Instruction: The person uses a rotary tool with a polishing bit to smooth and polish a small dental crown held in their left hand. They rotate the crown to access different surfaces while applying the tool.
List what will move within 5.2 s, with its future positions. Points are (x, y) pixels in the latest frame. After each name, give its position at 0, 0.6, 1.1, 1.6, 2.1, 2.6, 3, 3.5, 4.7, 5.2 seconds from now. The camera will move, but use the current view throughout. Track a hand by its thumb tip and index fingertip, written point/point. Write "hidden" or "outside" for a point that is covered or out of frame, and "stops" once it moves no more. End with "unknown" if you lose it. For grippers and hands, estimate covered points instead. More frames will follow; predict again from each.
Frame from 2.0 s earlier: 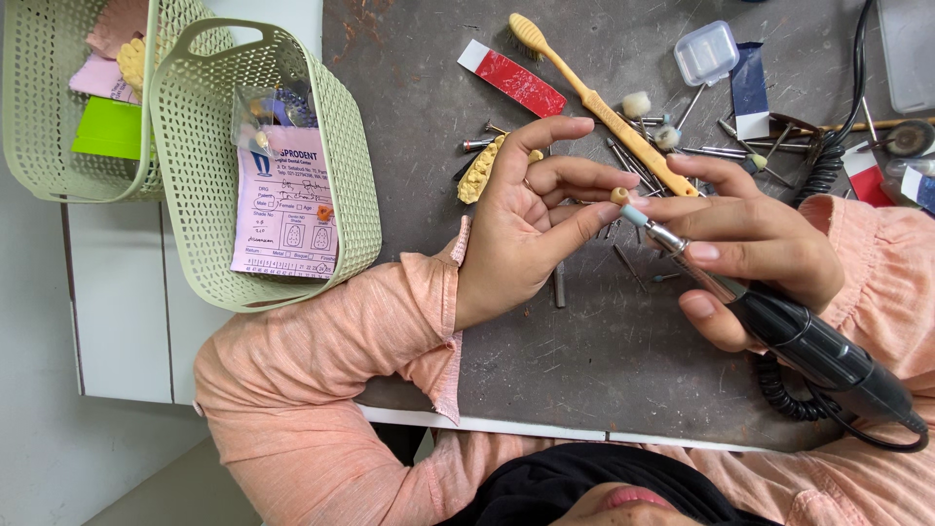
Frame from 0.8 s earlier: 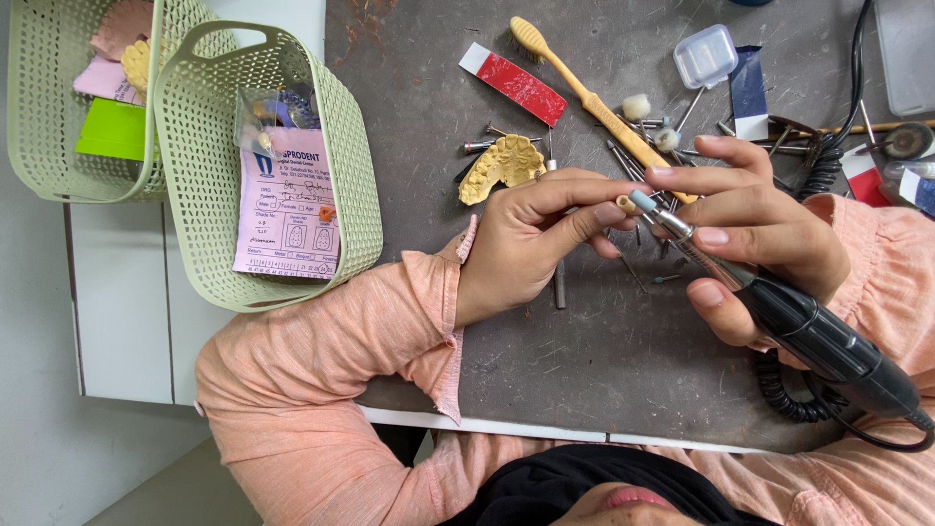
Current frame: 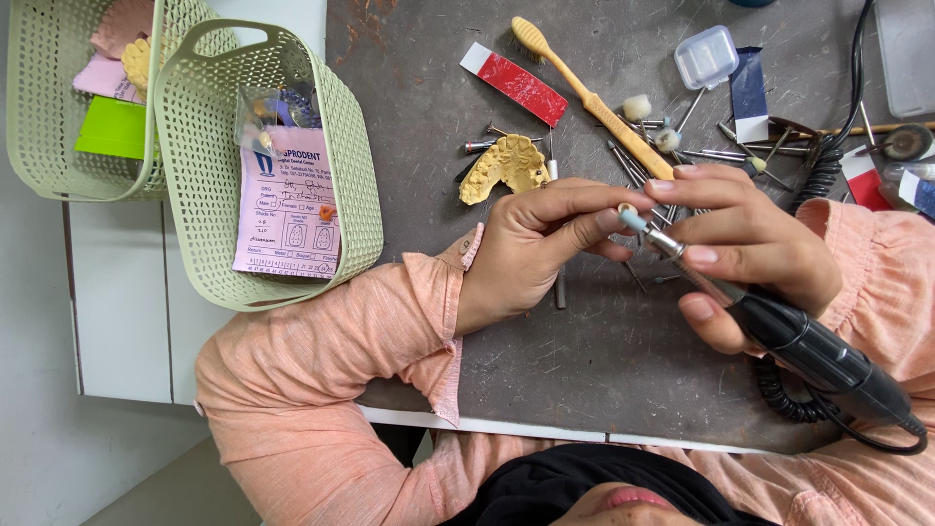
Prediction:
right hand: (684, 295)/(704, 248) (694, 290)/(713, 244) (704, 292)/(724, 241) (685, 294)/(699, 249) (696, 286)/(714, 238) (678, 293)/(691, 249) (691, 286)/(715, 238) (678, 300)/(694, 254) (700, 277)/(727, 224) (685, 295)/(706, 246)

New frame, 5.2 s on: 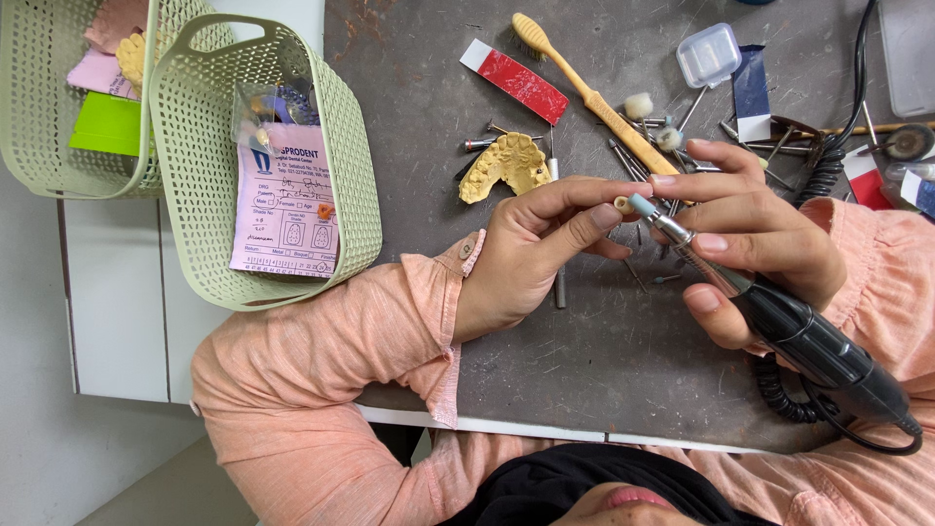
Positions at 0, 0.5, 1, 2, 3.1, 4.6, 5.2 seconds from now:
left hand: (607, 216)/(632, 203) (610, 220)/(634, 204) (610, 222)/(635, 213) (609, 225)/(635, 219) (609, 222)/(640, 203) (614, 228)/(638, 221) (613, 230)/(630, 214)

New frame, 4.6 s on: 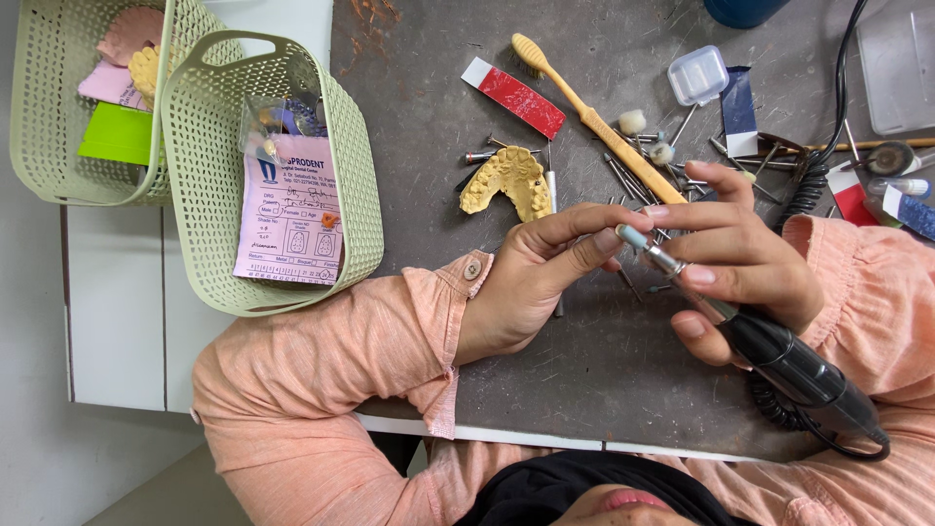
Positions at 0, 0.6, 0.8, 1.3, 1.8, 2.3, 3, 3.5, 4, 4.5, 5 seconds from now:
left hand: (610, 241)/(633, 235) (609, 243)/(626, 227) (609, 243)/(623, 223) (613, 248)/(616, 226) (617, 259)/(617, 230) (618, 259)/(620, 233) (614, 254)/(620, 232) (615, 256)/(613, 228) (619, 253)/(611, 227) (606, 238)/(619, 213) (615, 254)/(638, 224)
right hand: (676, 319)/(700, 276) (685, 311)/(713, 262) (691, 311)/(711, 261) (692, 324)/(717, 276) (670, 310)/(698, 265) (663, 315)/(693, 272) (660, 320)/(693, 276) (673, 308)/(703, 261) (693, 333)/(712, 281) (681, 319)/(706, 273) (695, 325)/(709, 280)

